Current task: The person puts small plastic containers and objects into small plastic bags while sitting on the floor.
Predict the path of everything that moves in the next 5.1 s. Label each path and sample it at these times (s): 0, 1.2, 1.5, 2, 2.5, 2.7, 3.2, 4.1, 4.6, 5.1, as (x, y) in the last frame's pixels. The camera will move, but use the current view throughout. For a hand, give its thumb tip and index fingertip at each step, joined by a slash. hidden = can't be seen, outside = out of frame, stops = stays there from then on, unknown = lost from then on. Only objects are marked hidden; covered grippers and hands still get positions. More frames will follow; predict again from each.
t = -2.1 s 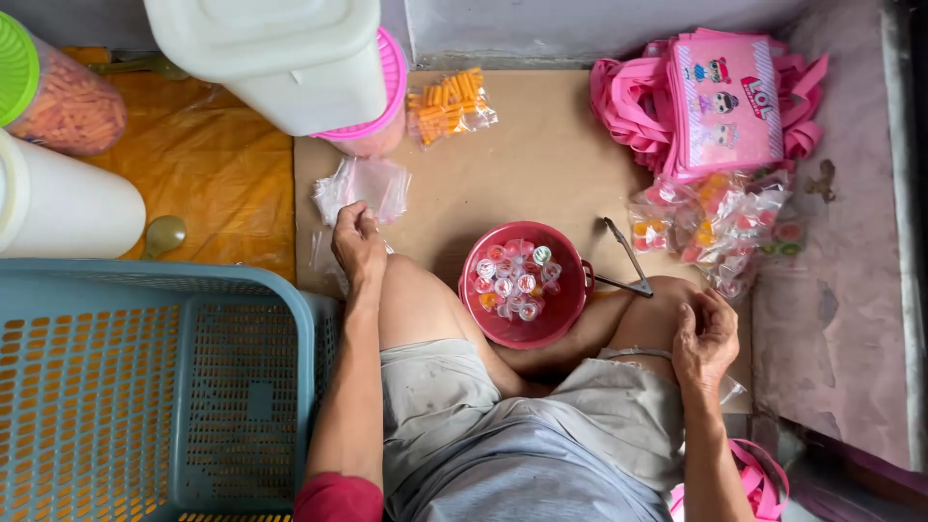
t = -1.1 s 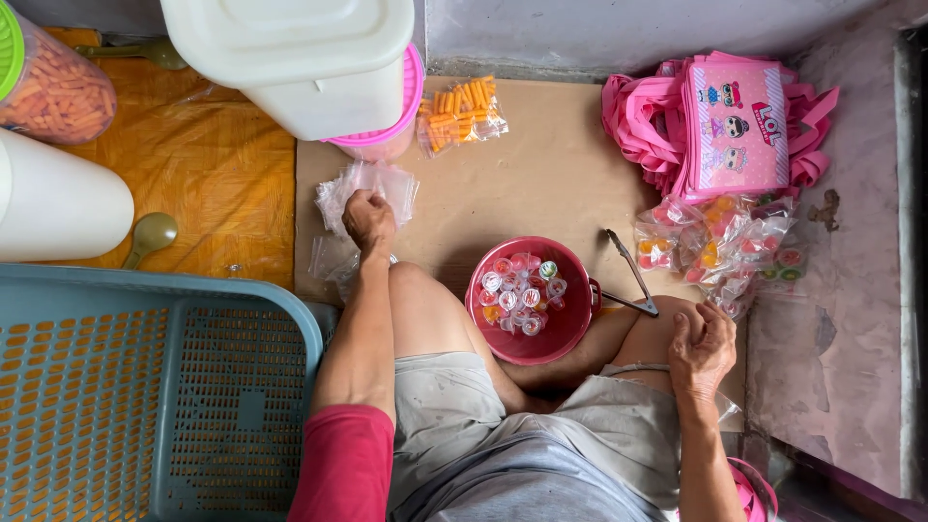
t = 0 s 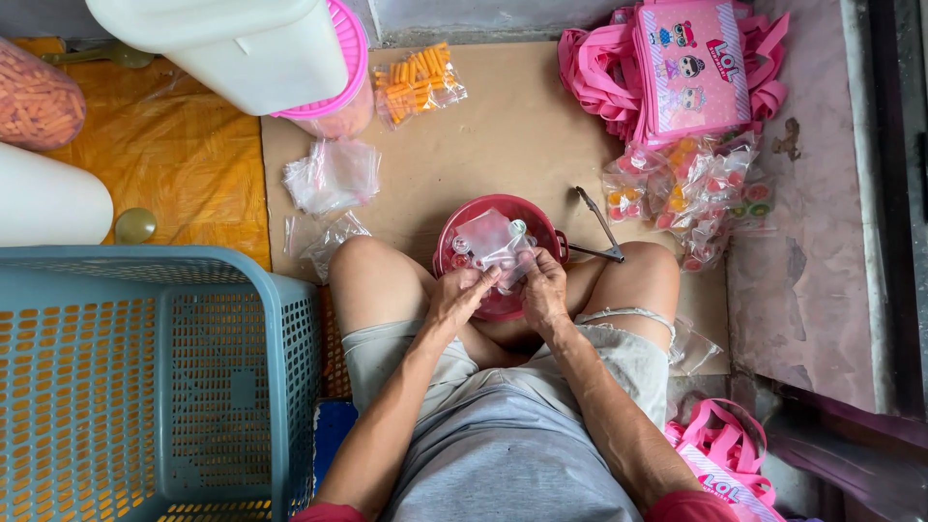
clear plastic bag: (492, 242) (424, 240) (425, 240) (426, 241) (428, 241) (429, 241) (440, 246) (427, 238) stops
red jelly cup: hidden hidden hidden hidden hidden hidden (476, 257) (442, 238) stops
left hand: (497, 267)/(492, 286) (445, 232)/(433, 233) (445, 232)/(433, 233) (443, 230)/(434, 234) (445, 231)/(436, 235) (445, 230)/(437, 235) (457, 238)/(445, 238) (427, 233)/(431, 232) (407, 230)/(426, 227) (422, 231)/(432, 229)
right hand: (524, 250)/(519, 255) (453, 274)/(465, 264) (453, 285)/(455, 273) (466, 261)/(471, 249) (475, 246)/(482, 241) (479, 248)/(483, 245) (477, 276)/(472, 274) (494, 254)/(491, 245) (500, 253)/(502, 249) (508, 265)/(512, 267)

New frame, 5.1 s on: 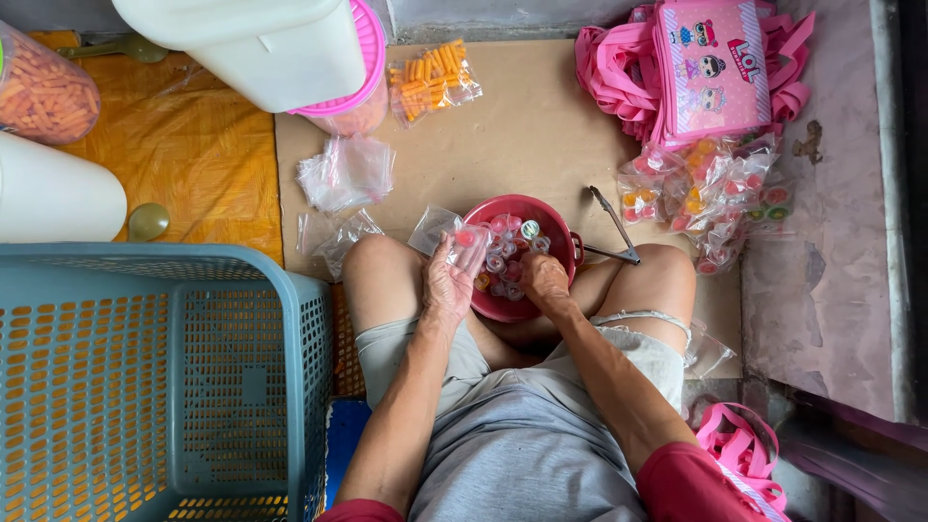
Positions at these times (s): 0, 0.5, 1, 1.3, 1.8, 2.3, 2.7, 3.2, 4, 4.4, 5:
clear plastic bag: (448, 236) (455, 236) (473, 241) (469, 245) (448, 238) (449, 240) (453, 238) (458, 241) stops
red jelly cup: (464, 238) (476, 242) (477, 236) (468, 239) (439, 222) (440, 228) (446, 227) (451, 229) (449, 228) (446, 227) (454, 227)
purple jelly cup: hidden hidden hidden hidden hidden hidden hidden hidden hidden (503, 254) (486, 248)
left hand: (443, 233)/(452, 231) (466, 240)/(463, 236) (484, 256)/(479, 249) (474, 247)/(469, 236) (446, 234)/(448, 217) (439, 238)/(440, 228) (447, 237)/(444, 230) (459, 242)/(452, 233) (456, 238)/(453, 230) (454, 235)/(450, 229) (464, 238)/(457, 232)
right hand: (524, 268)/(528, 270) (505, 259)/(502, 263) (488, 264)/(488, 261) (489, 267)/(483, 258) (519, 242)/(513, 234) (483, 279)/(484, 263) (506, 280)/(517, 267) (498, 284)/(491, 275) (474, 298)/(477, 280) (500, 260)/(510, 244) (494, 255)/(498, 252)

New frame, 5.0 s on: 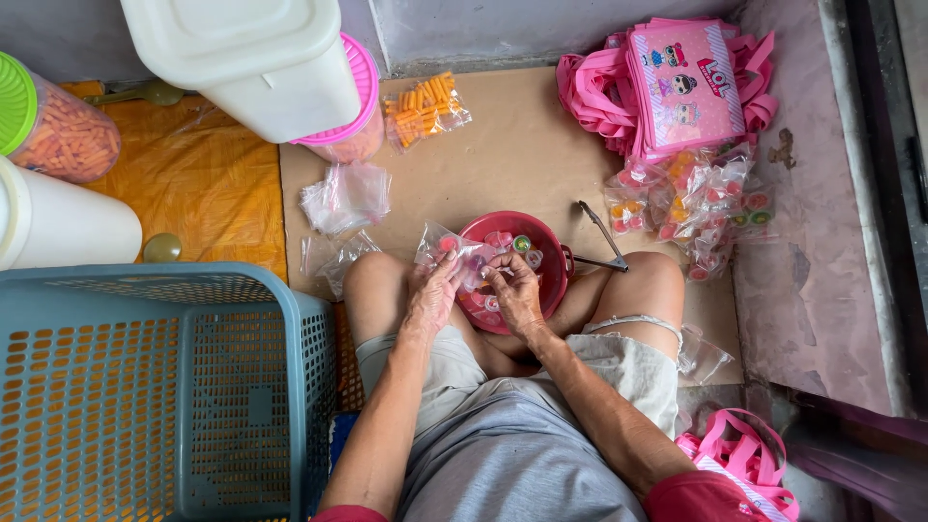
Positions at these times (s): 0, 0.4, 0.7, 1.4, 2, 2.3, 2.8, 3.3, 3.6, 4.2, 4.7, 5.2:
red jelly cup: (447, 244) (445, 244) (441, 243) (434, 242) (424, 242) (424, 242) (427, 239) (429, 242) (428, 243) (425, 242) (433, 245) (435, 249)
purple jelly cup: (477, 262) (470, 252) (463, 250) (455, 246) (454, 245) (453, 245) (453, 245) (453, 246) (452, 246) (446, 248) (453, 250) (457, 248)
green jelly cup: (522, 244) (522, 244) (522, 244) (522, 244) (516, 249) (513, 252) (508, 257) (465, 262) (457, 266) stops
right hand: (485, 268)/(490, 266) (473, 274)/(474, 269) (473, 273)/(470, 268) (469, 277)/(457, 275) (517, 244)/(517, 238) (521, 265)/(519, 263) (519, 262)/(522, 251) (475, 268)/(475, 264) (469, 278)/(468, 272) stops

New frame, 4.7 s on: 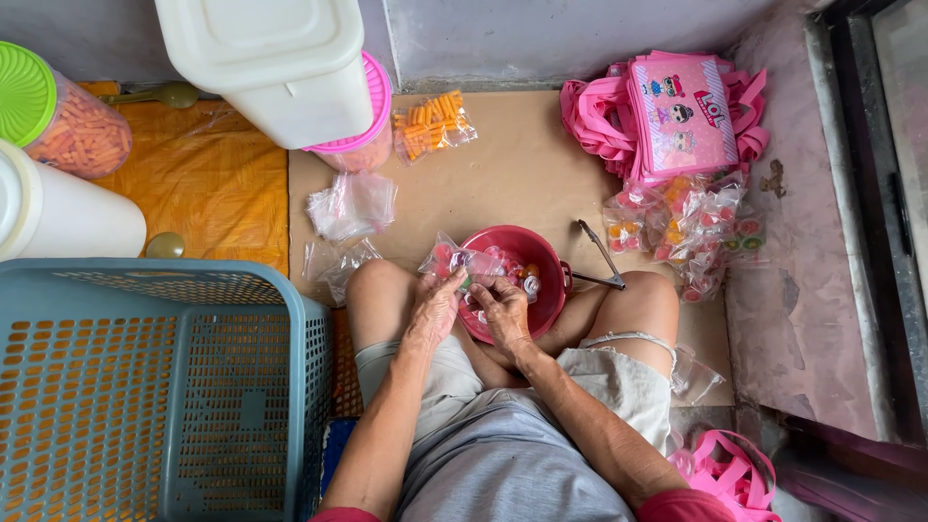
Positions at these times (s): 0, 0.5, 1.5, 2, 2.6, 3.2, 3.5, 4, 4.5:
clear plastic bag: (461, 265) (464, 265) (491, 275) (499, 289) (498, 289) (501, 294) stops
red jelly cup: (441, 254) (443, 258) (467, 269) hidden hidden hidden hidden hidden hidden
purple jelly cup: (460, 260) (464, 258) (496, 270) hidden hidden hidden hidden hidden hidden
green jelly cup: (464, 281) (464, 279) (490, 286) (501, 301) (501, 298) (508, 304) stops
left hand: (462, 275)/(453, 263) (465, 270)/(453, 252) (476, 271)/(470, 269) (491, 284)/(487, 287) (484, 281)/(489, 285) (490, 290)/(487, 290) stops
right hand: (475, 287)/(474, 281) (479, 286)/(476, 284) (505, 269)/(510, 275) (510, 287)/(523, 268) (522, 279)/(534, 265) (522, 280)/(528, 269) (520, 280)/(526, 271) (518, 282)/(528, 270) (512, 285)/(525, 270)

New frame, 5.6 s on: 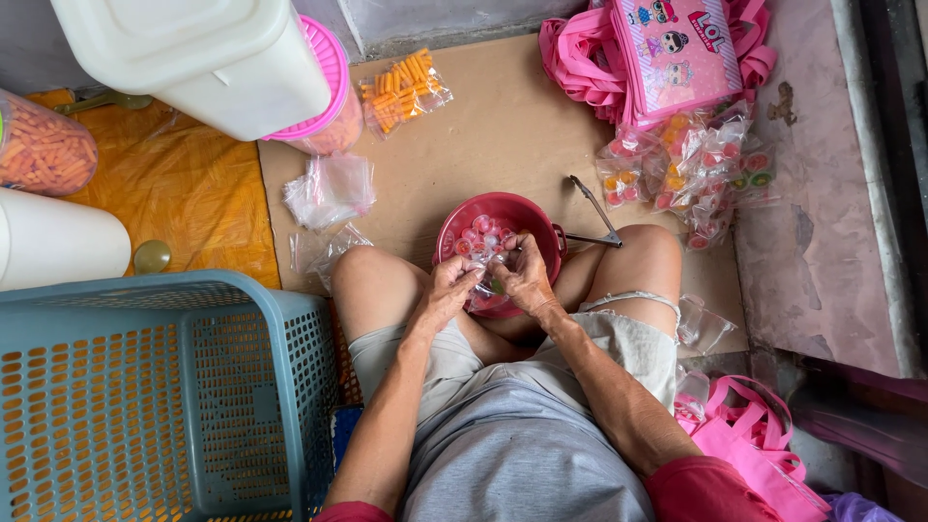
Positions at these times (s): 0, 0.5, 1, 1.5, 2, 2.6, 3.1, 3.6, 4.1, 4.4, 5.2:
clear plastic bag: (489, 276) (492, 271) (494, 272) (495, 267) (493, 271) (737, 147) (766, 155) stops
red jelly cup: hidden hidden hidden hidden hidden (733, 128) (776, 144) stops
green jelly cup: (496, 286) (495, 281) (503, 282) (508, 275) (605, 223) (735, 152) (759, 166) stops
clear plastic bag: hidden hidden hidden hidden hidden hidden hidden (334, 185) (321, 187) (347, 188) (465, 271)
left hand: (481, 272)/(481, 272) (484, 271)/(474, 259) (476, 272)/(461, 258) (469, 269)/(455, 258) (472, 260)/(461, 254) (432, 244)/(429, 239) (351, 195)/(351, 187) (365, 193)/(346, 188) (303, 191)/(301, 193) (354, 188)/(347, 185) (489, 281)/(477, 275)
right hand: (492, 266)/(507, 246) (494, 269)/(507, 251) (501, 261)/(519, 250) (510, 256)/(532, 247) (494, 277)/(503, 255) (739, 180)/(720, 185) (584, 304)/(587, 292) (583, 306)/(587, 291) (573, 305)/(577, 291) (533, 271)/(534, 259) (499, 277)/(508, 265)

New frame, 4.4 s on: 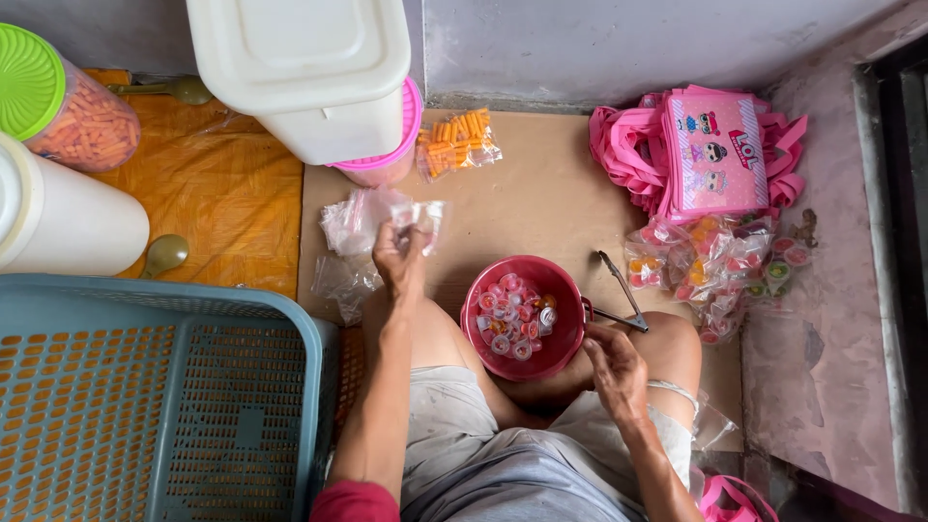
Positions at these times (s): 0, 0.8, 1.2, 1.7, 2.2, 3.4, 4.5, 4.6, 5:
clear plastic bag: (413, 225) (509, 326) (517, 329) (504, 329) (492, 322) (504, 318) stops
pale jelly cup: hidden hidden hidden hidden hidden (522, 329) (499, 313) stops
left hand: (421, 226)/(414, 222) (531, 341)/(516, 330) (541, 340)/(525, 334) (527, 325)/(518, 322) (514, 313)/(501, 311) (536, 333)/(516, 314) (521, 314)/(498, 311) stops
right hand: (586, 343)/(586, 330) (544, 340)/(553, 329) (542, 335)/(555, 325) (522, 348)/(526, 316) (522, 352)/(535, 347) (522, 338)/(530, 326) (508, 355)/(504, 339) (510, 355)/(516, 338) (543, 333)/(553, 313)

